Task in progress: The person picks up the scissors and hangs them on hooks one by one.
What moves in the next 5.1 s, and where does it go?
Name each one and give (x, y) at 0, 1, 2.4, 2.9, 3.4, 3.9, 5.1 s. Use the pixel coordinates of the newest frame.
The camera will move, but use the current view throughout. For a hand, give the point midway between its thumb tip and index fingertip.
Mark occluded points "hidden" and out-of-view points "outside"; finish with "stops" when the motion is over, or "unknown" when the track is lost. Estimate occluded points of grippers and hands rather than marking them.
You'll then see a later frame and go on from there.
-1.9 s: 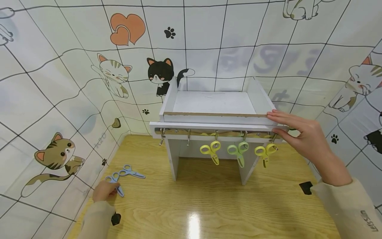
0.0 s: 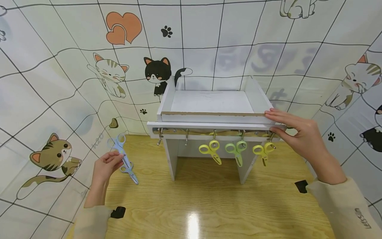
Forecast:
light blue scissors: (121, 150) (148, 147) (182, 153) (184, 150) stops
left hand: (123, 154) (149, 155) (180, 164) (172, 168) (155, 167) (136, 169) (136, 180)

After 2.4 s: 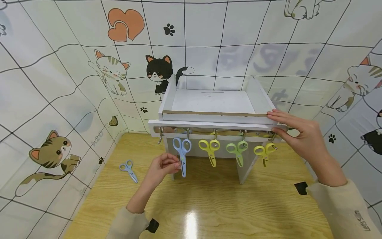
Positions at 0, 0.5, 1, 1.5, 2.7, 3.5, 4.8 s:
left hand: (181, 163) (173, 168) (156, 166) (136, 168) (135, 179) (135, 179) unknown

